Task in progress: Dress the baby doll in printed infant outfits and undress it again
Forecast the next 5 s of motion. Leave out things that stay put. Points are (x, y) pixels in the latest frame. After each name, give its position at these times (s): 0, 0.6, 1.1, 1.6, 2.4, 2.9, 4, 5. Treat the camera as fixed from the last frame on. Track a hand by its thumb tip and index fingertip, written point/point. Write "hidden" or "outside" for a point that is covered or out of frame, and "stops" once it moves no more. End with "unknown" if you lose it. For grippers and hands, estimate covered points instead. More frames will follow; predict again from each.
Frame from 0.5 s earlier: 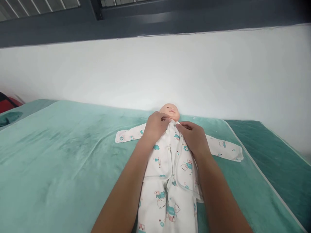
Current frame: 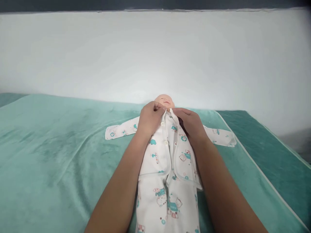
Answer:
left hand: (165, 109)/(165, 111) (166, 111)/(167, 114) (164, 113)/(165, 112) (165, 115)/(167, 115) (164, 117)/(166, 121) (165, 117)/(167, 116) stops
right hand: (173, 111)/(170, 112) (169, 116)/(168, 114) (167, 118)/(166, 117) (167, 119)/(168, 119) (171, 120)/(167, 124) (173, 119)/(167, 121) (173, 119)/(167, 117) (173, 120)/(167, 117)

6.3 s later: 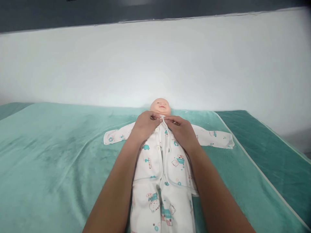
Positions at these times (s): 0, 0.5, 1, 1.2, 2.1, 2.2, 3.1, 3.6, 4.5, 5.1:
left hand: (163, 119)/(161, 120) (163, 119)/(162, 120) (162, 118)/(162, 122) (164, 120)/(162, 121) (161, 120)/(166, 119) (159, 120)/(165, 119) (161, 136)/(158, 137) (159, 130)/(159, 133) (163, 132)/(162, 134) (163, 134)/(162, 132)
right hand: (167, 121)/(163, 120) (166, 120)/(163, 118) (163, 123)/(163, 122) (163, 124)/(163, 123) (167, 124)/(165, 123) (169, 123)/(164, 123) (170, 137)/(172, 141) (163, 134)/(169, 137) (164, 133)/(164, 132) (162, 138)/(162, 137)

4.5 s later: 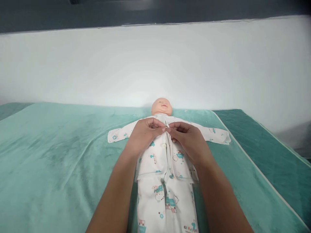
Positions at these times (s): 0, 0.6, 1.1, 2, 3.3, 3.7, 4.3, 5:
left hand: (167, 128)/(165, 131) (166, 131)/(165, 129) (166, 132)/(162, 128) (160, 122)/(168, 119) (164, 125)/(168, 130) (164, 124)/(161, 131) (165, 124)/(162, 124) (166, 151)/(162, 154)
right hand: (167, 130)/(167, 130) (165, 134)/(165, 134) (164, 136)/(165, 129) (167, 125)/(163, 120) (167, 148)/(173, 156) (168, 146)/(173, 154) (165, 147)/(169, 155) (169, 144)/(172, 154)

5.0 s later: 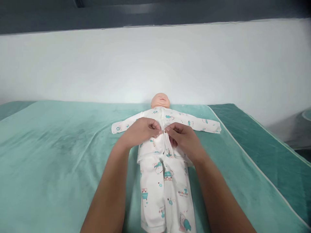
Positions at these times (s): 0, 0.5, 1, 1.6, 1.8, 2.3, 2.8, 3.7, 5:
left hand: (163, 133)/(160, 136) (165, 129)/(162, 131) (166, 130)/(163, 134) (166, 132)/(166, 134) (164, 131)/(164, 131) (162, 138)/(162, 135) (142, 119)/(145, 117) (114, 132)/(117, 121) (124, 138)/(130, 131)
right hand: (166, 127)/(169, 137) (166, 126)/(166, 134) (165, 126)/(166, 131) (164, 128)/(165, 129) (163, 128)/(165, 128) (166, 127)/(166, 129) (169, 125)/(169, 116) (214, 131)/(214, 126) outside/(185, 217)

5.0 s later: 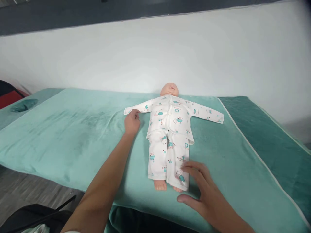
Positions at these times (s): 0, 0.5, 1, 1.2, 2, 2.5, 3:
right hand: (180, 190)/(179, 171) (202, 203)/(199, 204) (179, 191)/(174, 179) (175, 186)/(168, 186) (165, 186)/(159, 184) (159, 190)/(155, 182) (157, 189)/(156, 189)

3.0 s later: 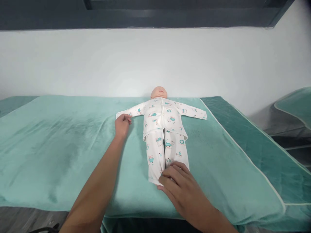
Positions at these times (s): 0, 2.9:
left hand: (127, 123)/(131, 118) (14, 208)/outside
right hand: (161, 186)/(160, 186) (175, 147)/(179, 116)

